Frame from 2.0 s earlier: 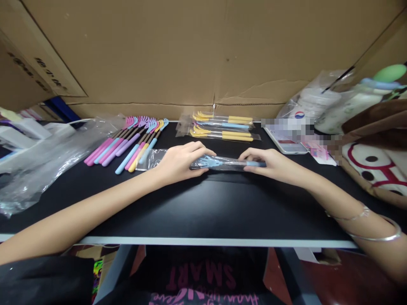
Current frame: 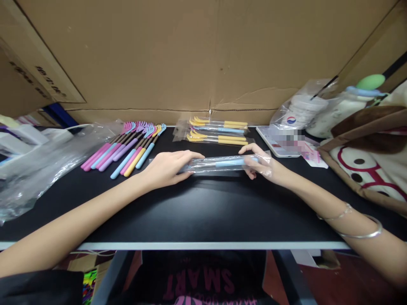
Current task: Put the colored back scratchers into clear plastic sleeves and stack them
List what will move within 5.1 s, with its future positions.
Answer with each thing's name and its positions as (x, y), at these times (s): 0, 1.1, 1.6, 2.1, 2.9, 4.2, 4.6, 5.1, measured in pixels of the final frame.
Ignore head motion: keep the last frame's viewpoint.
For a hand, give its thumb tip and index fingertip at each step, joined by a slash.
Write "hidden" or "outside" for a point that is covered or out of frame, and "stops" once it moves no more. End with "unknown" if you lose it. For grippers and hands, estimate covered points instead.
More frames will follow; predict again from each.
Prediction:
blue back scratcher: (213, 164) (215, 150) (212, 158) (212, 167) (211, 168) (206, 159) (206, 159) (211, 155)
clear plastic sleeve: (213, 165) (215, 150) (211, 160) (212, 169) (210, 162) (209, 159) (209, 159) (212, 153)
left hand: (191, 170)/(201, 159) (194, 156)/(193, 152) (201, 135)/(199, 135) (206, 158)/(210, 152) (221, 196)/(216, 192) (204, 182)/(215, 182) (204, 177)/(215, 179) (218, 173)/(223, 174)
right hand: (242, 158)/(242, 156) (259, 139)/(240, 143) (230, 191)/(222, 187) (222, 197)/(224, 198) (222, 188)/(234, 190) (234, 196)/(216, 179) (232, 187)/(215, 177) (228, 190)/(222, 178)

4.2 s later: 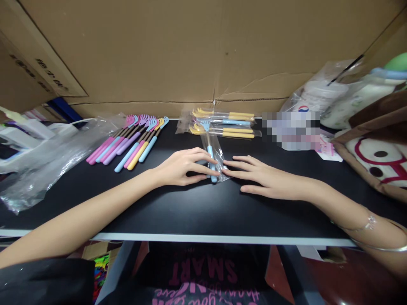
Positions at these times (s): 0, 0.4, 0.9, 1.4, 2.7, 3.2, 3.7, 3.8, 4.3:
blue back scratcher: (211, 152) (211, 152) (215, 147) (220, 135) (218, 123) stops
clear plastic sleeve: (213, 152) (213, 152) (216, 146) (220, 135) (212, 123) stops
left hand: (208, 176)/(220, 176) (208, 171)/(220, 173) (223, 167)/(228, 168) (242, 150)/(255, 143) (201, 125)/(197, 121) (206, 128)/(208, 119) (206, 133)/(209, 127) (206, 132)/(210, 127) (182, 131)/(184, 128)
right hand: (239, 190)/(220, 173) (237, 181)/(219, 171) (233, 184)/(227, 171) (249, 151)/(249, 155) (241, 117)/(246, 123) (243, 118)/(247, 118) (248, 117)/(249, 116) (248, 116)/(249, 115) (238, 155)/(238, 158)

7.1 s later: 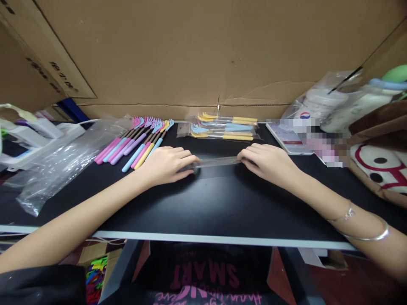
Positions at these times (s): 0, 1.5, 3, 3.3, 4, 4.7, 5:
blue back scratcher: (160, 140) (160, 140) (158, 142) (159, 141) (168, 136) (246, 143) (277, 145)
clear plastic sleeve: (203, 163) (190, 150) (152, 126) (155, 128) (155, 129) (174, 156) (185, 157)
left hand: (194, 168)/(196, 162) (220, 165)/(226, 158) (161, 129)/(161, 114) (163, 131)/(163, 116) (163, 133)/(164, 117) (197, 162)/(201, 148) (210, 163)/(214, 148)
right hand: (243, 158)/(241, 161) (233, 162)/(223, 151) (165, 147)/(158, 146) (158, 141)/(149, 141) (163, 141)/(158, 148) (258, 149)/(246, 158) (300, 131)/(302, 141)

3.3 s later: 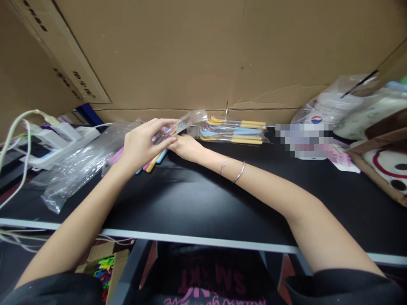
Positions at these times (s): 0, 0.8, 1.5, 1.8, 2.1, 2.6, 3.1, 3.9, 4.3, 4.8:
blue back scratcher: (169, 145) (178, 140) (262, 148) (290, 150) (289, 155) (283, 156) (282, 158) (259, 162) (249, 162) (242, 161)
clear plastic sleeve: (167, 132) (167, 133) (185, 159) (196, 160) (192, 162) (191, 164) (194, 164) (203, 165) (204, 165) (198, 160)
left hand: (174, 136)/(175, 121) (175, 137)/(175, 122) (207, 166)/(211, 152) (220, 167)/(224, 152) (215, 170)/(218, 153) (216, 171)/(219, 154) (217, 171)/(221, 155) (225, 173)/(229, 158) (224, 167)/(230, 157) (228, 171)/(235, 149)
right hand: (167, 145)/(159, 144) (173, 145)/(168, 151) (270, 154)/(257, 162) (312, 136)/(315, 146) (310, 130)/(312, 148) (305, 133)/(305, 150) (304, 134)/(304, 151) (276, 144)/(278, 160) (278, 144)/(278, 157) (269, 154)/(271, 160)

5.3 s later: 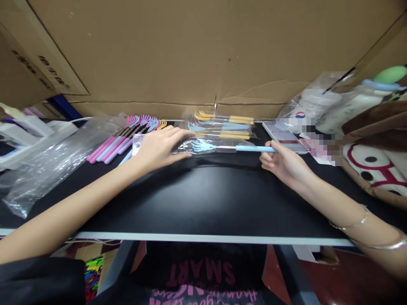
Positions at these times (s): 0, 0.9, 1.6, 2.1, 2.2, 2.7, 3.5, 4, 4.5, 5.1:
blue back scratcher: (235, 148) (224, 155) (219, 152) (219, 156) (219, 155) (234, 147) (220, 159) stops
clear plastic sleeve: (194, 146) (212, 154) (215, 151) (218, 151) (220, 151) (233, 142) (218, 162) (220, 162) (218, 159) (217, 157)
left hand: (190, 152)/(191, 135) (191, 159)/(198, 145) (191, 155)/(198, 145) (195, 157)/(199, 144) (196, 157)/(198, 144) (211, 151)/(212, 138) (213, 140)/(213, 139) (220, 192)/(221, 189) (219, 189)/(218, 191) (217, 185)/(214, 182)
right hand: (265, 139)/(269, 149) (256, 142)/(256, 153) (255, 146)/(253, 146) (257, 149)/(243, 146) (260, 151)/(244, 145) (265, 141)/(265, 141) (231, 178)/(228, 184) (233, 180)/(226, 182) (240, 179)/(225, 183) (229, 186)/(228, 186)

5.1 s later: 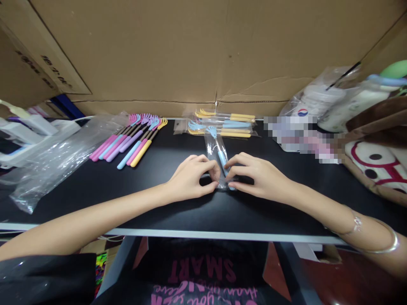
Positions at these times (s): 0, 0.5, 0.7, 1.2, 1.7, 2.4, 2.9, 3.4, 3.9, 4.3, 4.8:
blue back scratcher: (221, 156) (221, 156) (222, 156) (225, 155) (226, 154) (227, 150) (226, 149) (241, 141) (220, 123) stops
clear plastic sleeve: (218, 155) (217, 155) (218, 155) (220, 154) (221, 153) (224, 148) (224, 150) (237, 138) (215, 119) (217, 121) (218, 123)
left hand: (218, 183)/(215, 180) (217, 179)/(218, 178) (217, 179)/(217, 177) (217, 186)/(218, 179) (220, 178)/(218, 178) (230, 172)/(229, 163) (217, 142)/(224, 139) (217, 130)/(220, 129) (201, 121)/(204, 110) (205, 122)/(205, 111) (205, 123)/(207, 121)
right hand: (229, 183)/(228, 184) (225, 178)/(225, 176) (227, 177)/(226, 179) (229, 187)/(229, 178) (230, 181)/(237, 182) (235, 174)/(241, 178) (241, 175)/(245, 179) (277, 147)/(276, 154) (245, 114)/(249, 114) (241, 125)/(251, 117) (241, 125)/(249, 119)

